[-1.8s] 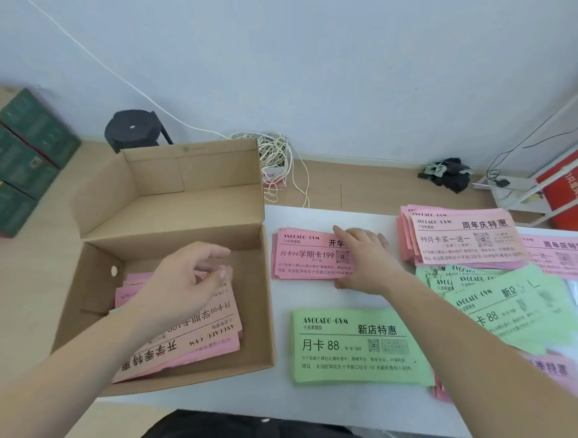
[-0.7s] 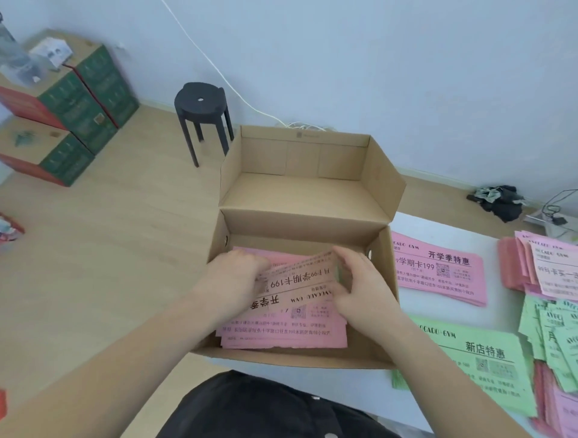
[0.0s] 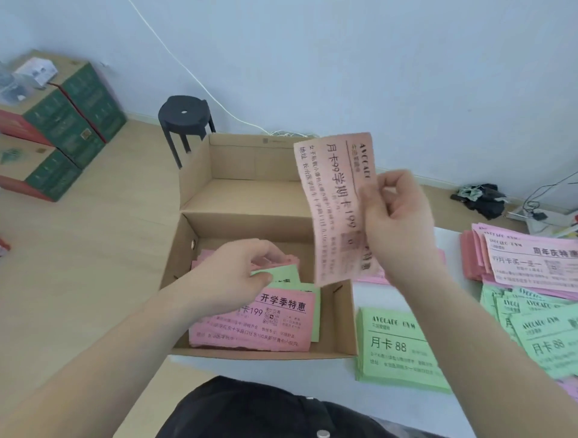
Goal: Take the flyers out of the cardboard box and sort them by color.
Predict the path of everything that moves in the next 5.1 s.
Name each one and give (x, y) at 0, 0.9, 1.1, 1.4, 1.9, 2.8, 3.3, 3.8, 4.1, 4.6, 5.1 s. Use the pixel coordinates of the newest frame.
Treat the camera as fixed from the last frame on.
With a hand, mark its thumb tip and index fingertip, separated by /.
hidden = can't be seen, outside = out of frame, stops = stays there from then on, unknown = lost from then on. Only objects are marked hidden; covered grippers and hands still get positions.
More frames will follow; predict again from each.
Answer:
faded pink 199 flyer: (339, 210) (410, 264) (410, 264) (410, 264) (410, 264) (410, 264) (410, 264) (410, 264) hidden hidden hidden
bunch of pink 199 flyers: (255, 316) (259, 256) (276, 251) (286, 236) (410, 238) (483, 272) (453, 262) (450, 261) (426, 249) (392, 261) (394, 256)
single green 199 flyer: (284, 275) (290, 191) (293, 170) (314, 234) (431, 210) (532, 209) (525, 221) (550, 273) (525, 279) (533, 266) (499, 282)
left hand: (274, 276)/(286, 263) (236, 258)/(248, 260) (246, 254)/(262, 256) (227, 238)/(240, 237) (354, 212)/(364, 216) (486, 269)/(473, 260) (428, 230)/(437, 230) (435, 238)/(432, 240) (432, 240)/(431, 229) (405, 242)/(410, 235) (457, 285)/(465, 282)
right hand: (369, 184)/(370, 191) (328, 219)/(335, 206) (292, 241)/(286, 235) (329, 237)/(323, 228) (473, 252)/(466, 241) (501, 268)/(499, 263) (505, 276)/(493, 274) (509, 275)/(508, 269) (507, 271)/(510, 262) (545, 273)/(539, 257) (536, 284)/(549, 268)

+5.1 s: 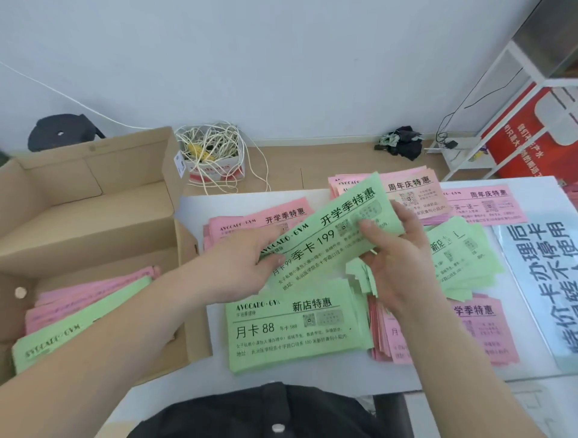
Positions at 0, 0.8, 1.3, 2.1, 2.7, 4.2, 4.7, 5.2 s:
single green 199 flyer: (327, 237) (345, 314) (307, 342) (220, 412) (299, 376) (296, 380) stops
stack of green 88 flyers: (295, 325) (295, 325) (290, 315) (282, 298) (257, 303) stops
stack of green 199 flyers: (77, 325) (77, 325) (77, 325) (77, 325) (77, 325) (92, 365) (67, 371) (75, 371)
left hand: (284, 254)/(296, 247) (302, 288)/(313, 280) (261, 313)/(275, 309) (140, 425)/(148, 421) (254, 378)/(239, 353) (28, 367)/(49, 331) outside/(10, 414) (19, 382)/(12, 392)
right hand: (359, 228)/(374, 207) (406, 319)/(398, 315) (392, 374)/(387, 346) (313, 353)/(294, 312) (298, 437)/(296, 400) (139, 352)/(124, 337) (110, 372)/(100, 364) (86, 382)/(95, 358)

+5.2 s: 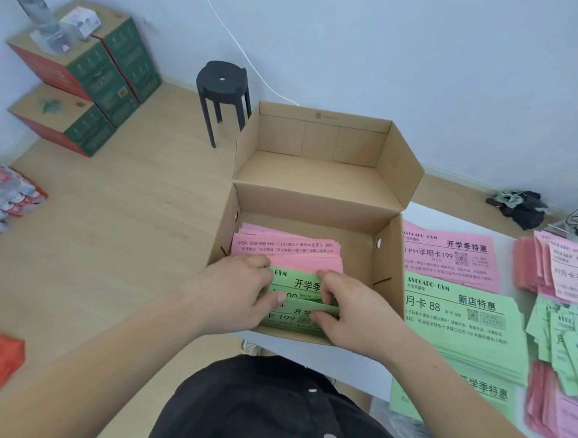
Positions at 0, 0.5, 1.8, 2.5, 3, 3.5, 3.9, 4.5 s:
stack of green 199 flyers: (296, 303) (287, 322) (450, 295) outside outside outside outside outside
left hand: (285, 295)/(257, 297) (258, 320)/(263, 307) (411, 274)/(437, 297) (573, 399)/(558, 420) outside/(545, 423) (567, 401)/outside outside outside
right hand: (311, 317)/(331, 304) (324, 326)/(318, 314) (471, 289)/(481, 278) outside outside outside outside outside

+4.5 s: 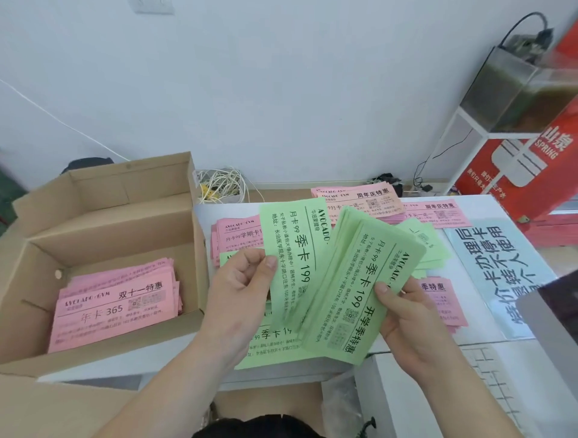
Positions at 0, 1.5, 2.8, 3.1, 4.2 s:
stack of green 199 flyers: (339, 278) (300, 350) (274, 333) stops
bunch of pink 365 flyers: (115, 309) (115, 309) (133, 309) (150, 317) (153, 337)
left hand: (271, 260)/(280, 257) (251, 362)/(261, 353) (72, 304)/(76, 295) (91, 316)/(108, 287) (82, 313)/(102, 298)
right hand: (376, 289)/(370, 267) (309, 319)/(282, 311) (131, 278)/(135, 277) (146, 295)/(146, 269) (141, 286)/(138, 281)

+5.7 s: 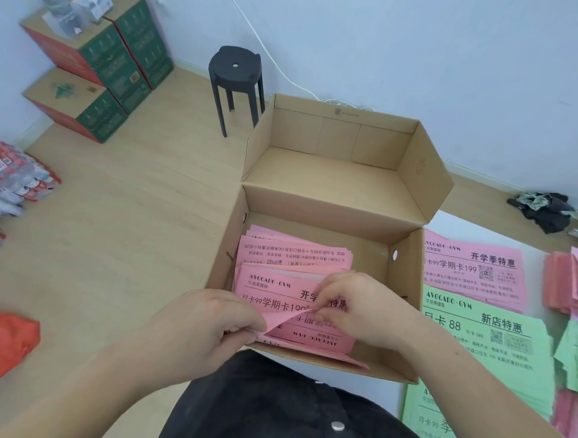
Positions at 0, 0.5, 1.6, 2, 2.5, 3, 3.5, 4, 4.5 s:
bunch of pink 365 flyers: (294, 334) (302, 322) (326, 271) (347, 245) (394, 242) (415, 243) (390, 261) (364, 264) (365, 297)
few pink 199 flyers: hidden hidden hidden (289, 231) (323, 216) (316, 229) (292, 268) (339, 291) (353, 296)
left hand: (254, 335)/(258, 337) (269, 305)/(289, 260) (293, 250)/(281, 238) (313, 233)/(325, 236) (320, 224)/(335, 223) (303, 210)/(321, 217) (298, 244)/(309, 256) (316, 262)/(328, 259) (359, 243)/(360, 232)
right hand: (314, 314)/(310, 311) (323, 298)/(334, 293) (351, 263)/(355, 275) (359, 252)/(354, 240) (393, 248)/(382, 233) (429, 245)/(416, 234) (393, 246)/(389, 232) (376, 234)/(358, 233) (365, 269)/(359, 254)

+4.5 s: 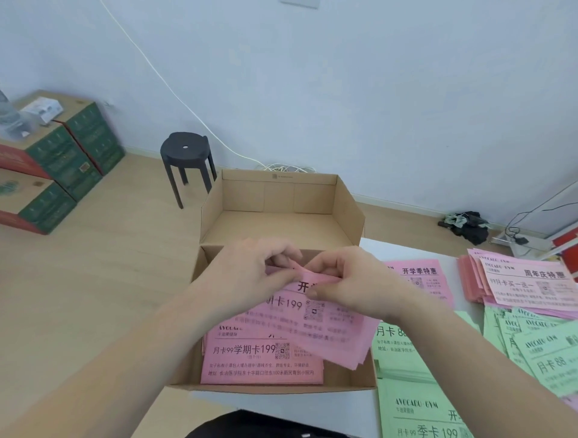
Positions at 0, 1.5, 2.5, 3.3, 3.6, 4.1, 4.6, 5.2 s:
bunch of pink 365 flyers: (312, 314) (477, 399) (442, 383) (423, 359) (404, 312) (393, 274) (387, 253) (462, 276)
few pink 199 flyers: (303, 316) (537, 415) (540, 386) (549, 368) (512, 307) (457, 285) (415, 280) (519, 297)
left hand: (299, 272)/(298, 263) (456, 384)/(472, 378) (405, 366)/(415, 374) (382, 345)/(393, 351) (367, 301)/(377, 308) (361, 263)/(373, 271) (366, 255)/(371, 256) (441, 261)/(412, 270)
right hand: (307, 292)/(301, 281) (566, 399)/(567, 397) outside outside (569, 325)/(561, 309) (493, 273)/(480, 270) (428, 258)/(417, 256) (466, 268)/(453, 255)

